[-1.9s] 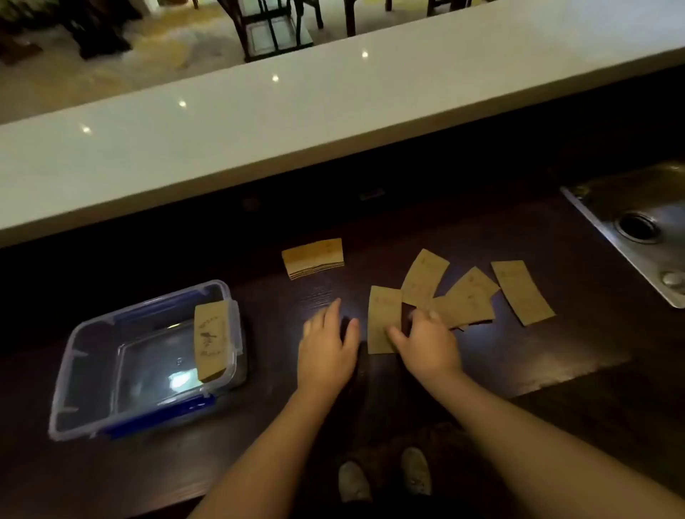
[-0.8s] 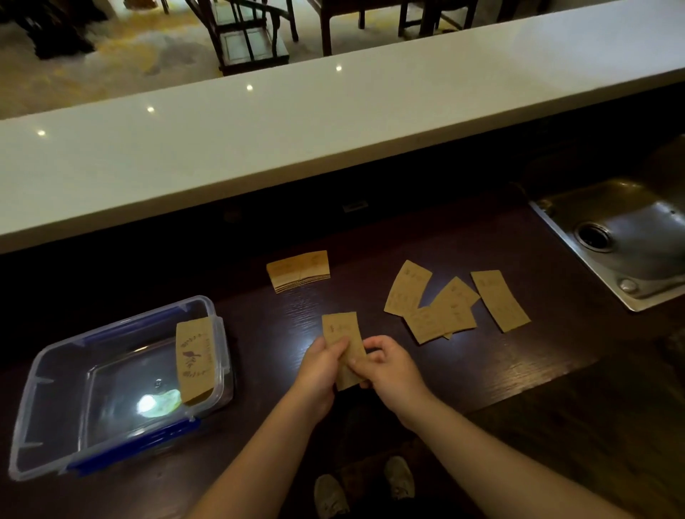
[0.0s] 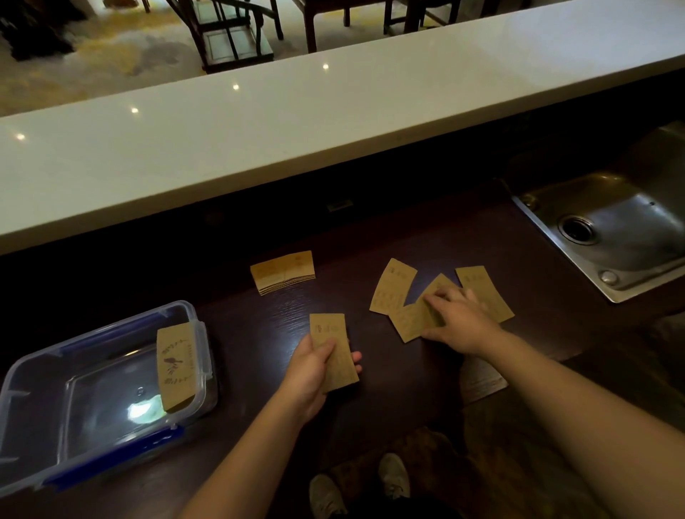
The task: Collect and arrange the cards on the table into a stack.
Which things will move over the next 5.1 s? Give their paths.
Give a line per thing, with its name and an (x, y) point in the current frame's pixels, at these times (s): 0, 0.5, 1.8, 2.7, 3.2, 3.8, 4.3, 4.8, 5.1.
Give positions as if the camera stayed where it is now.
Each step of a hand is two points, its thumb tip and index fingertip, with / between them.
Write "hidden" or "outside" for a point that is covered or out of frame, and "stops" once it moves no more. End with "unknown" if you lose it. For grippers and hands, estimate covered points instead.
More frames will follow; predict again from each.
brown cardboard card: (422, 318) (414, 313) (319, 333) hidden hidden hidden hidden hidden hidden
brown cardboard card: (393, 287) (393, 287) (391, 280) (327, 333) (329, 337) (326, 340) hidden hidden hidden
brown cardboard card: (438, 289) (438, 289) (438, 289) (438, 289) (438, 299) (358, 304) (340, 334) stops
brown cardboard card: (485, 293) (485, 293) (485, 293) (485, 293) (485, 293) (485, 293) (485, 293) (481, 291) (394, 295)
left hand: (333, 340)/(334, 330) (330, 338)/(334, 330) (329, 342)/(328, 320) (327, 319)/(333, 311) (326, 317)/(334, 313) (312, 306)/(339, 313) (340, 323)/(339, 313) (340, 322)/(340, 313) (329, 303)/(341, 308)
right hand: (419, 330)/(425, 292) (425, 309)/(416, 289) (369, 293)/(403, 293) (330, 334)/(341, 331) (416, 307)/(446, 323) (372, 319)/(371, 309) (412, 298)/(410, 298) (478, 300)/(500, 304) (407, 302)/(406, 299)

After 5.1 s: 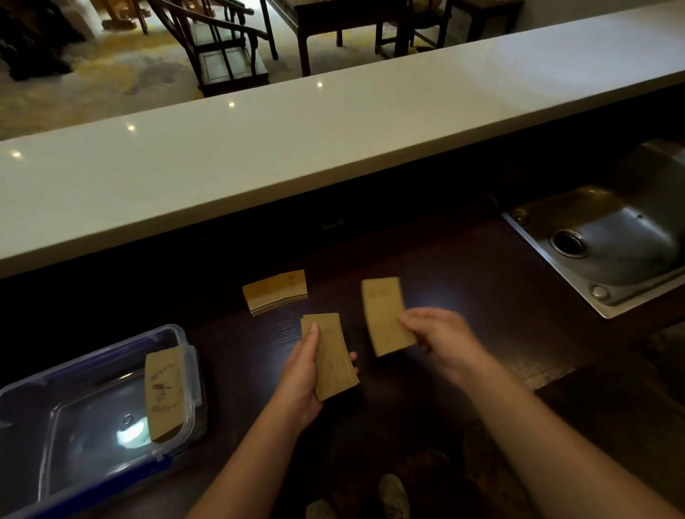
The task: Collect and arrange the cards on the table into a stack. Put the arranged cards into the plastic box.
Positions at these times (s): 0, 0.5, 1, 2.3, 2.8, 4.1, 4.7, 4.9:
brown cardboard card: (386, 316) (315, 356) (287, 359) (254, 361) hidden hidden hidden hidden
stack of brown cardboard cards: (275, 291) (275, 291) (275, 291) (266, 292) (279, 354) (285, 339) stops
left hand: (321, 325)/(334, 329) (319, 344)/(320, 335) (288, 345)/(288, 336) (258, 346)/(257, 337) (294, 354)/(303, 339) (266, 339)/(263, 335) (291, 345)/(265, 316) (300, 346)/(282, 321)
right hand: (399, 322)/(398, 320) (323, 358)/(331, 350) (305, 322)/(311, 323) (287, 313)/(266, 279) (310, 343)/(256, 324) (301, 312)/(300, 315) (303, 355)/(306, 330) (302, 355)/(301, 326)

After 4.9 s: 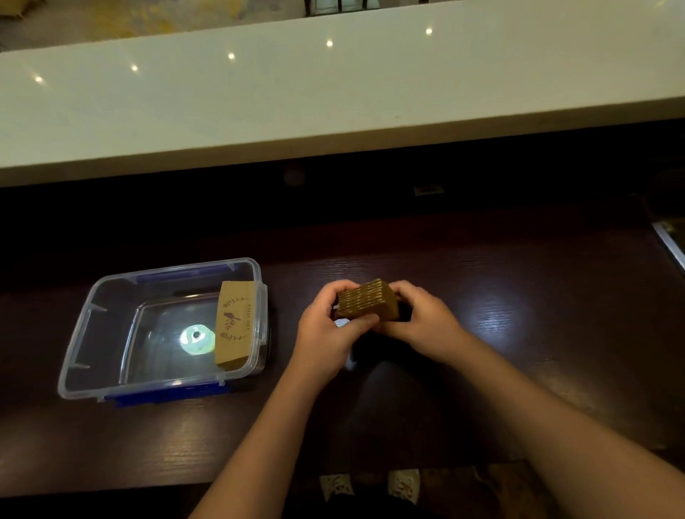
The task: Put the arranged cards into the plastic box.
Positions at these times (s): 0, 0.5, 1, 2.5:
stack of brown cardboard cards: (366, 302) (362, 300) (242, 279) (200, 330)
left hand: (377, 318)/(366, 287) (375, 316)/(360, 291) (206, 296)/(203, 282) (190, 323)/(195, 321)
right hand: (373, 326)/(376, 295) (376, 326)/(371, 301) (274, 277)/(270, 265) (248, 255)/(240, 244)

